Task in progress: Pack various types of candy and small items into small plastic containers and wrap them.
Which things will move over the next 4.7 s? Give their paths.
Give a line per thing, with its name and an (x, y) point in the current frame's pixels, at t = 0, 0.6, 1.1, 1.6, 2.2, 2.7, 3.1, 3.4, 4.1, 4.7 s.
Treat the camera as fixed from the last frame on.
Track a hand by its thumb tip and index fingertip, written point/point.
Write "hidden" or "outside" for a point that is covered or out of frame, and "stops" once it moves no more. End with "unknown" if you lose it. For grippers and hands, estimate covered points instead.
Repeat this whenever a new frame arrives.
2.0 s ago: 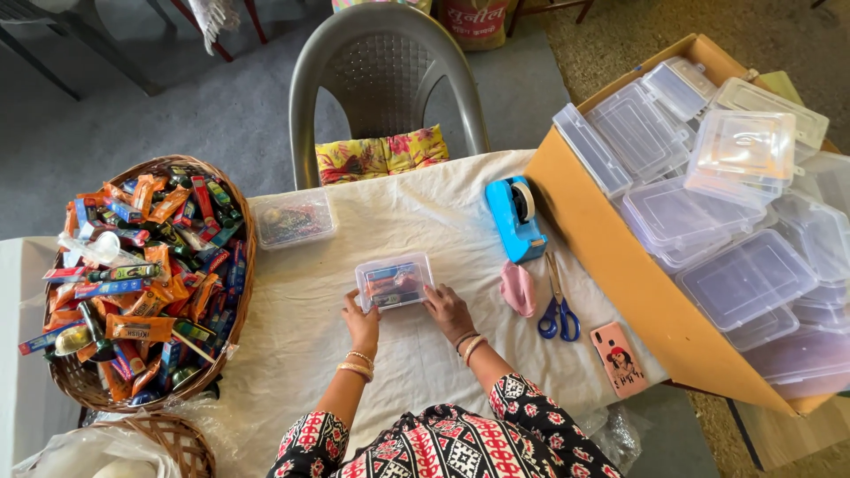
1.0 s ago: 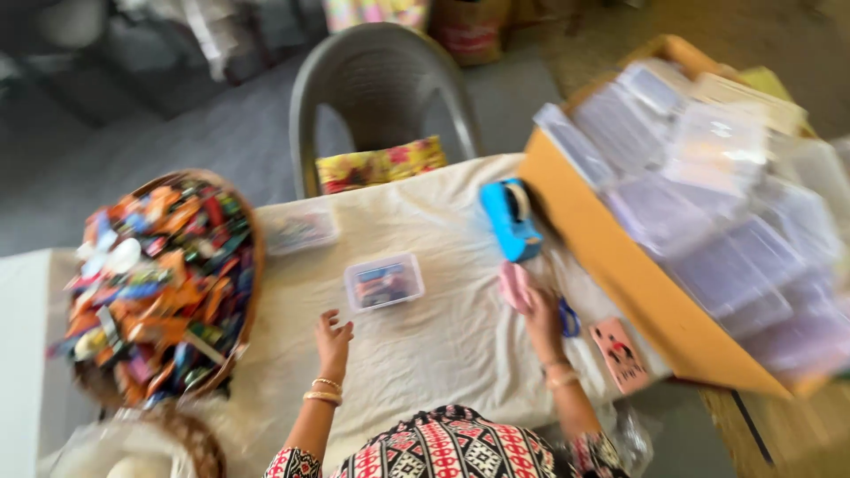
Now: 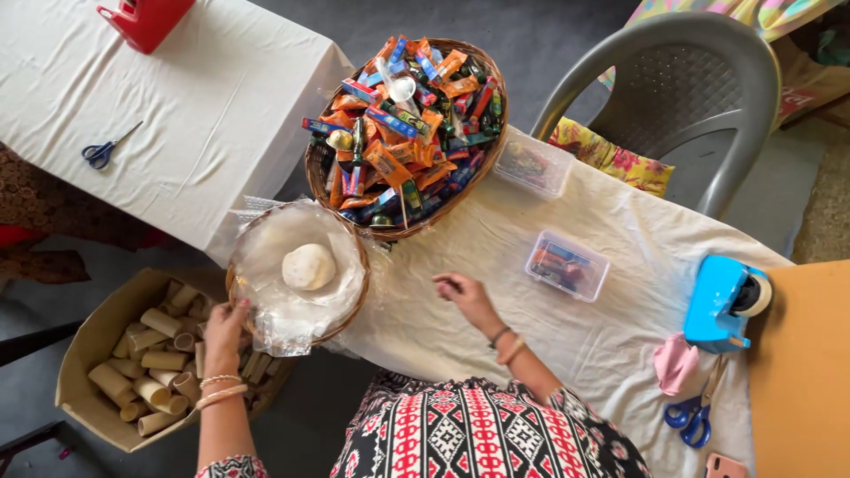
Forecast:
sheet of bubble wrap: hidden (369, 278) (367, 260) (377, 236) (486, 274) (520, 297) (539, 317) (558, 320) (551, 272) (538, 306)
round wicker basket with plastic bags and a stone: (299, 274) (309, 279) (285, 272) (237, 274) (320, 286) (301, 286) stops
left hand: (242, 301)/(235, 303) (260, 318)/(259, 310) (245, 323)/(241, 313) (207, 336)/(199, 328) (278, 317)/(273, 304) (382, 310)/(373, 279) (516, 280)/(525, 267) (561, 288)/(555, 275) (517, 235)/(520, 229) (476, 308)/(488, 307)
right hand: (441, 285)/(435, 280) (384, 278)/(388, 270) (375, 277)/(377, 252) (425, 237)/(429, 227) (514, 262)/(523, 250) (540, 272)/(549, 264) (585, 291)/(603, 282) (550, 319)/(575, 291) (618, 278)/(617, 277) (583, 324)/(584, 320)

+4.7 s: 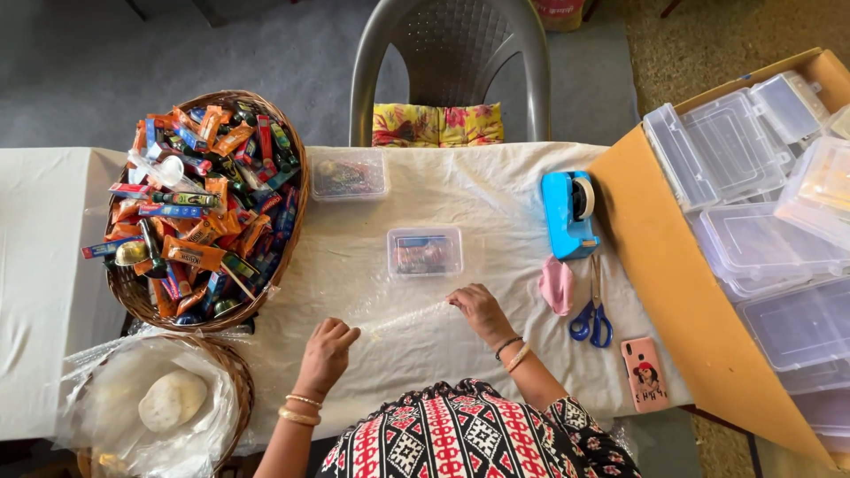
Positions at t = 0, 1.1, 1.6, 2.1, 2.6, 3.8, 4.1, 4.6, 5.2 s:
small clear plastic box filled with candy: (425, 251) (425, 251) (425, 251) (425, 251) (422, 248) (446, 226) (418, 258) (420, 275) (434, 270)
sheet of bubble wrap: (405, 308) (419, 311) (414, 310) (423, 305) (424, 314) (419, 290) (420, 280) (420, 280) (436, 257)
left hand: (347, 340)/(358, 332) (379, 282)/(369, 252) (379, 275)/(373, 271) (408, 329)/(399, 291) (407, 334)/(402, 295) (395, 263)/(396, 252) (379, 255)/(389, 247) (397, 274)/(393, 248) (408, 277)/(394, 257)
right hand: (452, 303)/(451, 299) (463, 263)/(469, 267) (460, 259)/(469, 265) (445, 305)/(453, 295) (443, 241)/(456, 232) (469, 248)/(485, 219) (438, 289)/(425, 272) (468, 294)/(485, 270) (486, 251)/(488, 244)

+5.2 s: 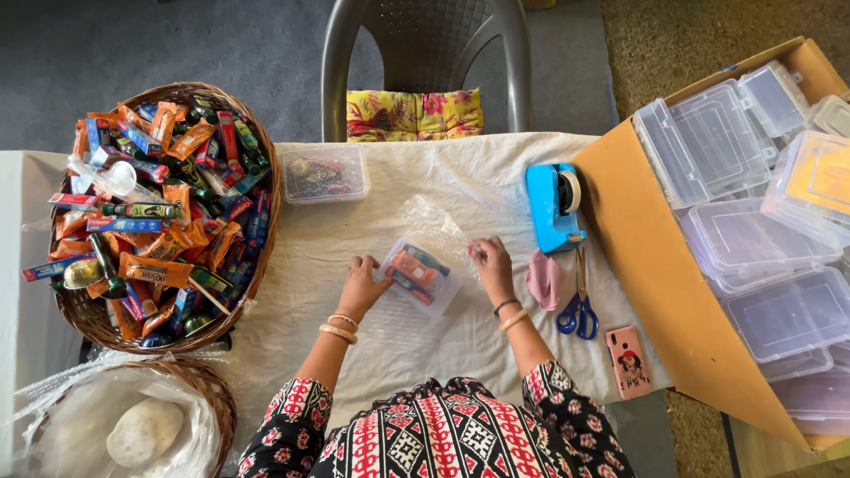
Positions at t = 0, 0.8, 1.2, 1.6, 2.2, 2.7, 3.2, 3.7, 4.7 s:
small clear plastic box filled with candy: (420, 274) (421, 262) (418, 262) (413, 257) (409, 254) (409, 253) (413, 255) (412, 254) (407, 253)
sheet of bubble wrap: (422, 263) (419, 282) (419, 279) (416, 275) (415, 273) (407, 271) (414, 255) stops
left hand: (392, 281)/(377, 261) (391, 294)/(416, 259) (391, 283)/(409, 261) (391, 286)/(403, 263) (394, 283)/(405, 261) (394, 282)/(404, 263) (412, 297)/(405, 266) (390, 258)/(385, 258) (382, 259)/(374, 251)
right hand: (472, 251)/(473, 244) (442, 307)/(458, 254) (481, 269)/(481, 231) (480, 244)/(487, 227) (443, 275)/(452, 263) (433, 323)/(416, 306) (436, 262)/(435, 254) (432, 255)/(434, 250) (426, 253)/(435, 249)

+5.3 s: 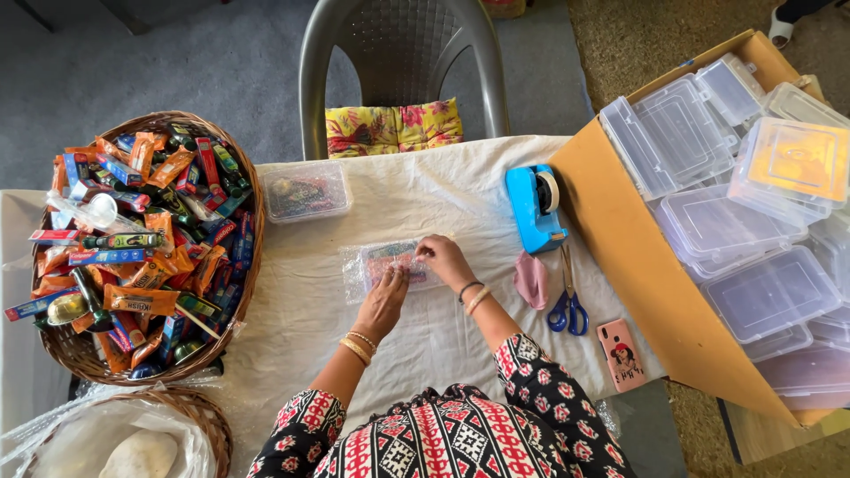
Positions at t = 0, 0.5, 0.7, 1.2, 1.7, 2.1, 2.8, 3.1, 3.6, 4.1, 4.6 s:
left hand: (394, 295)/(405, 269) (400, 296)/(407, 267) (401, 297)/(407, 268) (403, 297)/(407, 268) (404, 298)/(408, 269) (404, 298)/(408, 269) (402, 302)/(406, 274) (385, 287)/(371, 267) (362, 272)/(352, 275) (399, 299)/(397, 268) (400, 300)/(398, 264)
right hand: (416, 263)/(422, 256) (434, 265)/(438, 263) (434, 261)/(439, 265) (443, 262)/(444, 266) (444, 266)/(448, 272) (438, 275)/(445, 276) (409, 264)/(407, 261) (402, 270)/(406, 263) (401, 273)/(407, 264) (404, 267)/(408, 262) (509, 273)/(513, 272)

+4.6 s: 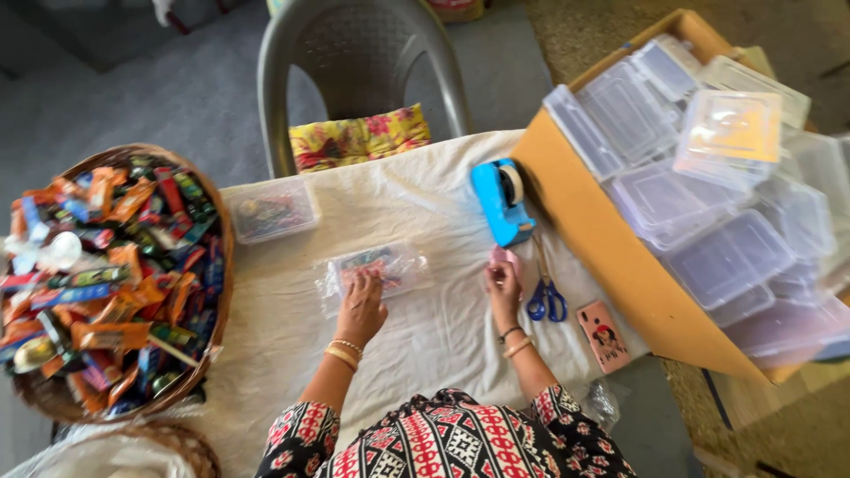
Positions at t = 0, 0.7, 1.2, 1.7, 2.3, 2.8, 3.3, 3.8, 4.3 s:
right hand: (487, 269)/(492, 268) (523, 216)/(523, 218) (530, 227)/(530, 225) (524, 235)/(523, 237) (513, 248)/(514, 249) (390, 269)/(391, 262) (390, 267)/(382, 259) (387, 268)/(382, 253) (392, 265)/(392, 249)

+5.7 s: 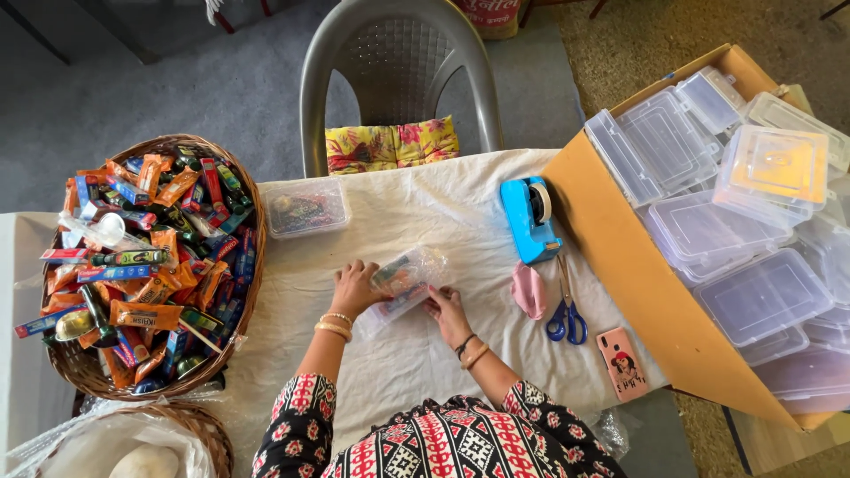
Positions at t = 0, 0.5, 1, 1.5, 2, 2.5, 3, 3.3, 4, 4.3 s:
left hand: (391, 299)/(376, 265) (398, 302)/(365, 264) (409, 280)/(386, 256) (407, 272)/(390, 259) (404, 271)/(386, 258) (384, 284)/(376, 282) (393, 292)/(394, 275) (391, 297)/(397, 275) (391, 278)/(382, 253) (389, 283)/(374, 267)
right hand: (433, 288)/(439, 286) (412, 287)/(411, 254) (414, 276)/(416, 256) (416, 272)/(422, 259) (415, 273)/(416, 253) (411, 275)/(400, 251) (407, 272)/(399, 255) (408, 272)/(399, 259) (401, 273)/(398, 258) (395, 276)/(399, 261)

